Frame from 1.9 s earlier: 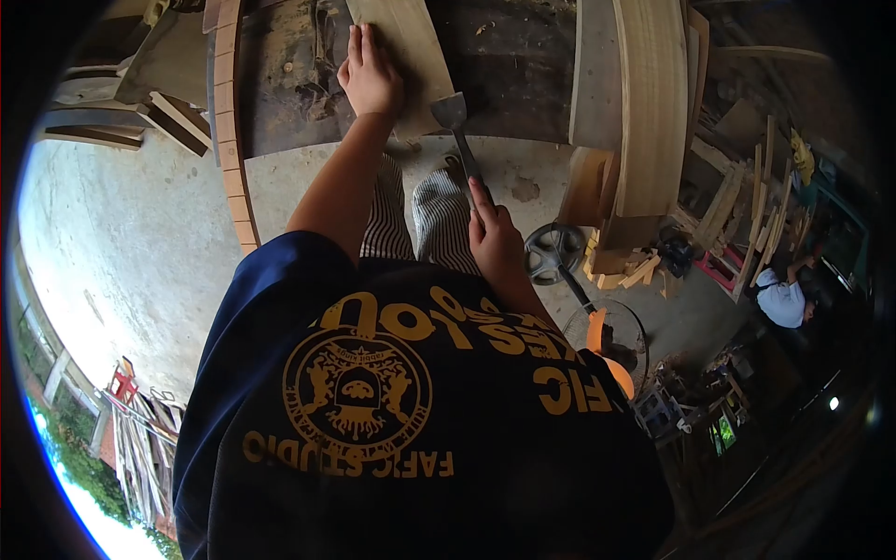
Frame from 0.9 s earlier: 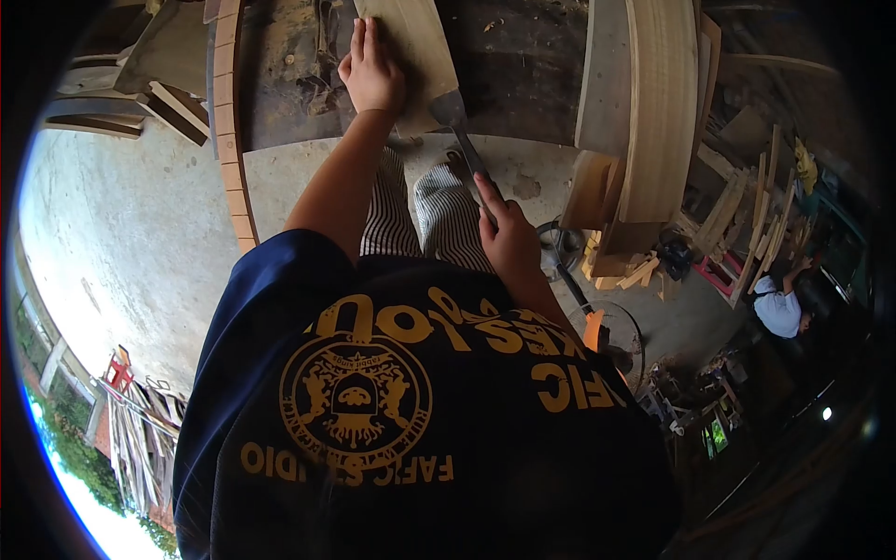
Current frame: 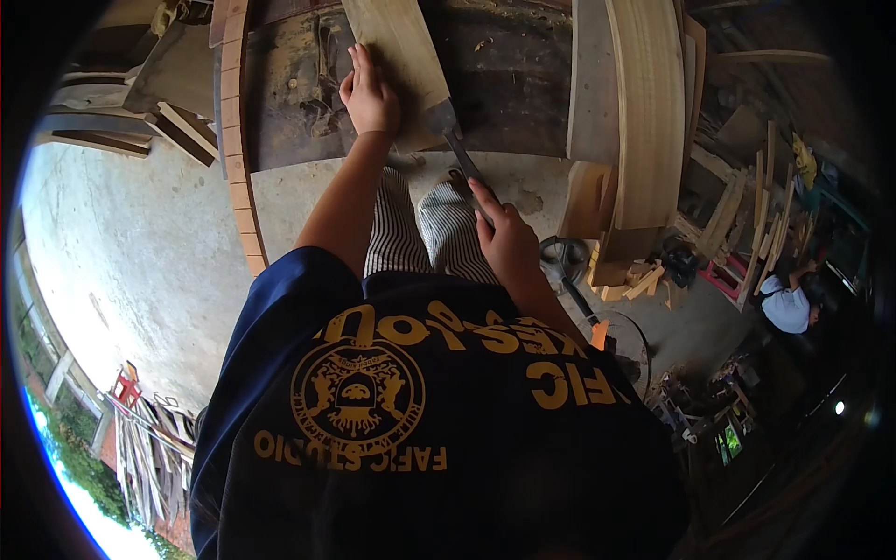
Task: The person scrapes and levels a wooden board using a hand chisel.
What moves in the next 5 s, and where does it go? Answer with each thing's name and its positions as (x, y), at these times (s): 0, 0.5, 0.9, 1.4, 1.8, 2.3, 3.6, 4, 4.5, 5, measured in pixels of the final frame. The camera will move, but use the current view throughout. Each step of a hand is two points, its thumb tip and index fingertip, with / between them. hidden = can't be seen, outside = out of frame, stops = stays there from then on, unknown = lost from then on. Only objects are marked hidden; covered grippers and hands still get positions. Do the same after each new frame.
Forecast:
wide-blade hand chisel: (463, 158) (463, 152) (456, 137) (431, 94) (434, 95) (424, 83) (482, 167) (475, 170) (473, 157) (475, 169)
left hand: (378, 70)/(358, 43) (386, 74)/(353, 43) (387, 85)/(352, 46) (385, 74)/(340, 48) (391, 58)/(336, 43) (399, 59)/(331, 48) (375, 58)/(353, 39) (375, 57)/(355, 38) (381, 57)/(357, 32) (398, 56)/(392, 22)
right hand: (481, 216)/(475, 180) (484, 212)/(476, 174) (479, 197)/(465, 155) (456, 154)/(444, 111) (460, 157)/(448, 115) (453, 141)/(434, 101) (493, 225)/(496, 192) (478, 223)/(484, 192) (478, 211)/(484, 183) (479, 222)/(485, 195)

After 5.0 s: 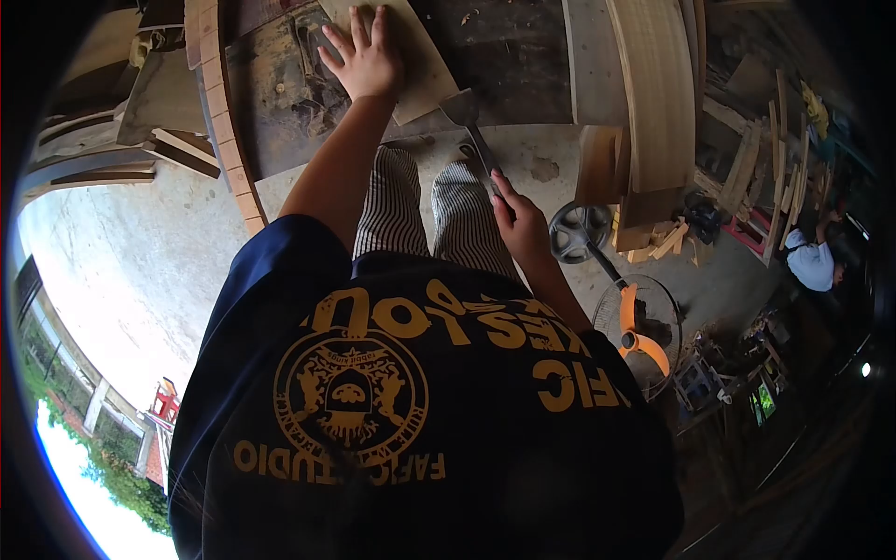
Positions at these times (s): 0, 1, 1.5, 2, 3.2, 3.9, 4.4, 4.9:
wide-blade hand chisel: (480, 146) (484, 151) (536, 194) (522, 207) (476, 167) stops
long pale wooden board: (372, 18) (380, 35) (362, 6) (399, 7) (425, 50) (424, 52) (425, 47) (424, 38)
left hand: (382, 43)/(369, 10) (388, 31)/(370, 1) (419, 24)/(414, 16) (485, 32)/(455, 31) (461, 20)/(470, 4) (463, 20)/(473, 7) (469, 15)/outside (468, 8)/outside
right hand: (492, 200)/(494, 172) (497, 205)/(497, 176) (538, 243)/(552, 220) (531, 257)/(547, 227) (491, 214)/(500, 188) (479, 226)/(492, 198) (484, 214)/(498, 196) (485, 215)/(497, 203)

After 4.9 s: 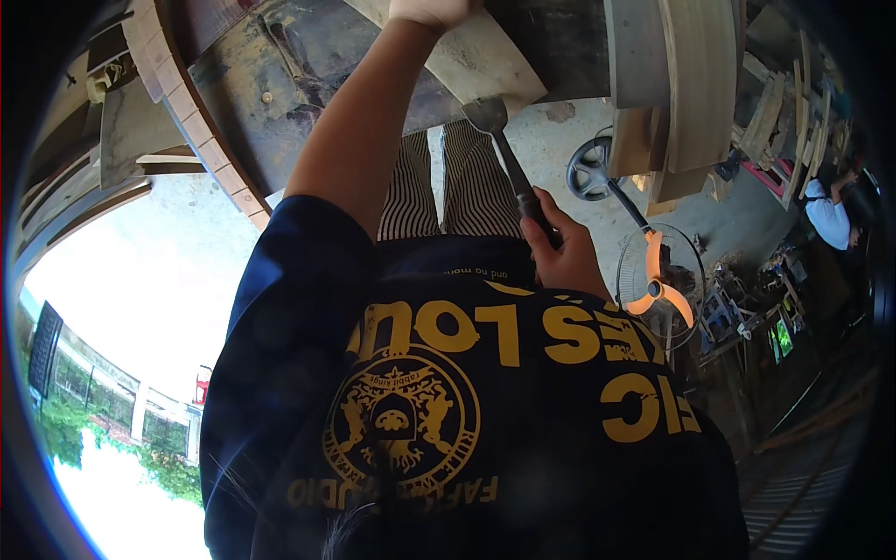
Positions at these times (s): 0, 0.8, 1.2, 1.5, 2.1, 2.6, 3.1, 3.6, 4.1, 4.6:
wide-blade hand chisel: (511, 164) (555, 164) (561, 161) (562, 158) (561, 160) (557, 159) (555, 154) stops
long pale wooden board: (427, 14) (430, 5) outside outside outside outside stops
left hand: outside (484, 122)/(473, 96) (467, 96)/(469, 84) (464, 89)/(461, 77) (462, 88)/(458, 87) (469, 100)/(468, 95) (457, 81)/(452, 83) (473, 97)/(466, 98) (468, 84)/(451, 86) (470, 84)/(459, 86)
right hand: (525, 221)/(533, 198) (564, 210)/(571, 180) (574, 210)/(579, 180) (576, 201)/(581, 175) (572, 204)/(577, 182) (567, 205)/(576, 179) (568, 200)/(575, 177) (564, 202)/(572, 179) (561, 199)/(571, 174) (562, 198)/(573, 171)

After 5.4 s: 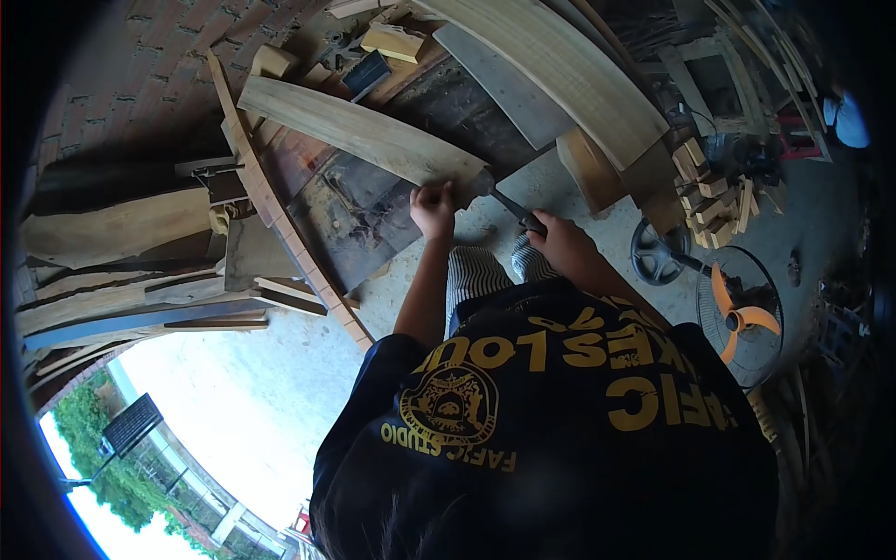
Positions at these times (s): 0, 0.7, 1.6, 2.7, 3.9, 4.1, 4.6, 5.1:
wide-blade hand chisel: (510, 204) hidden (511, 206) (498, 218) (489, 211) (501, 211) (499, 210) (550, 212)
left hand: (451, 186)/(445, 191) (426, 183)/(425, 195) (460, 222)/(465, 220) (395, 127)/(376, 111) (388, 125)/(373, 109) (386, 125)/(372, 108) (387, 125)/(372, 108) (419, 118)/(407, 123)

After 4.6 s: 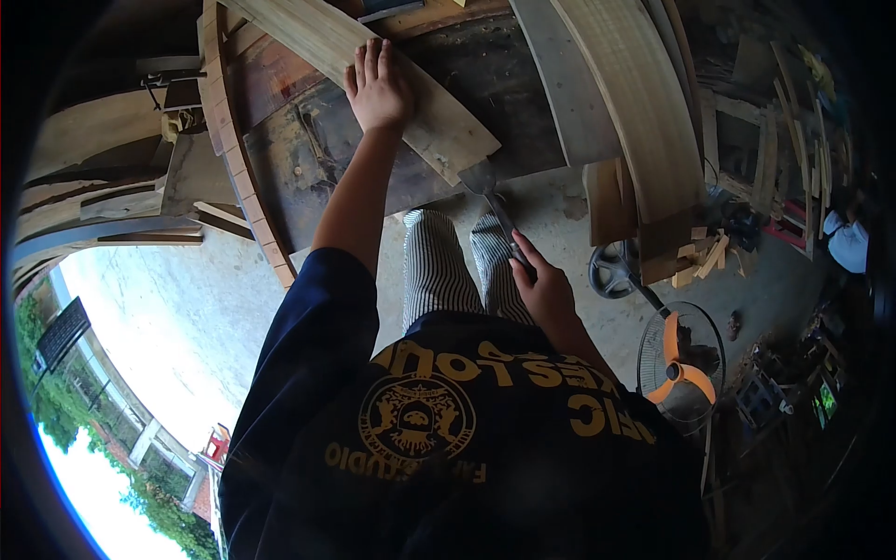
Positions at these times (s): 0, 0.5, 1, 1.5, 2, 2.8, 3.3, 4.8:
wide-blade hand chisel: (500, 214) (560, 243) (553, 258) (567, 240) (529, 214) (480, 168) (479, 156) (475, 142)
long pale wooden board: (367, 67) (365, 67) (397, 61) (375, 208) (319, 192) (327, 185) (329, 176) (331, 167)
left hand: (397, 68)/(386, 41) (439, 70)/(420, 70) (498, 60)/(469, 68) outside/(526, 56) (355, 104)/(358, 128) (365, 126)/(354, 110) (359, 120)/(358, 116) (351, 112)/(350, 112)
right hand: (514, 266)/(516, 234) (562, 296)/(571, 263) (546, 308)/(562, 279) (565, 292)/(578, 260) (539, 269)/(552, 230) (492, 211)/(495, 181) (499, 200)/(500, 172) (496, 183)/(497, 152)

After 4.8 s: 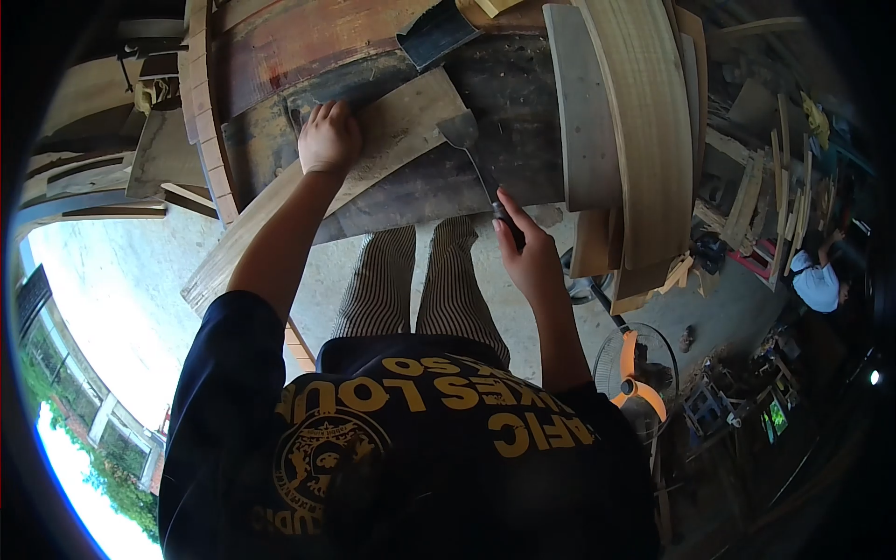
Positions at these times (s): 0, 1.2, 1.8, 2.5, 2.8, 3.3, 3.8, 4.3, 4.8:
wide-blade hand chisel: (480, 174) (491, 198) (497, 182) (486, 162) (462, 129) (460, 168) (444, 196) (441, 209) (423, 186)
long pale wooden board: (321, 179) (325, 181) (324, 178) (321, 170) (317, 174) (329, 203) (333, 200) (336, 195) (337, 192)
left hand: (346, 114)/(344, 113) (351, 128)/(350, 126) (351, 124)/(349, 123) (344, 114)/(342, 110) (342, 109)/(340, 109) (350, 134)/(346, 134) (352, 139)/(351, 135) (351, 140)/(350, 132) (349, 138)/(345, 120)
right hand: (496, 221)/(501, 188) (499, 246)/(501, 222) (514, 229)/(515, 198) (498, 210)/(502, 180) (468, 178)/(477, 147) (474, 216)/(481, 183) (458, 249)/(464, 216) (451, 261)/(457, 227) (437, 242)/(444, 207)

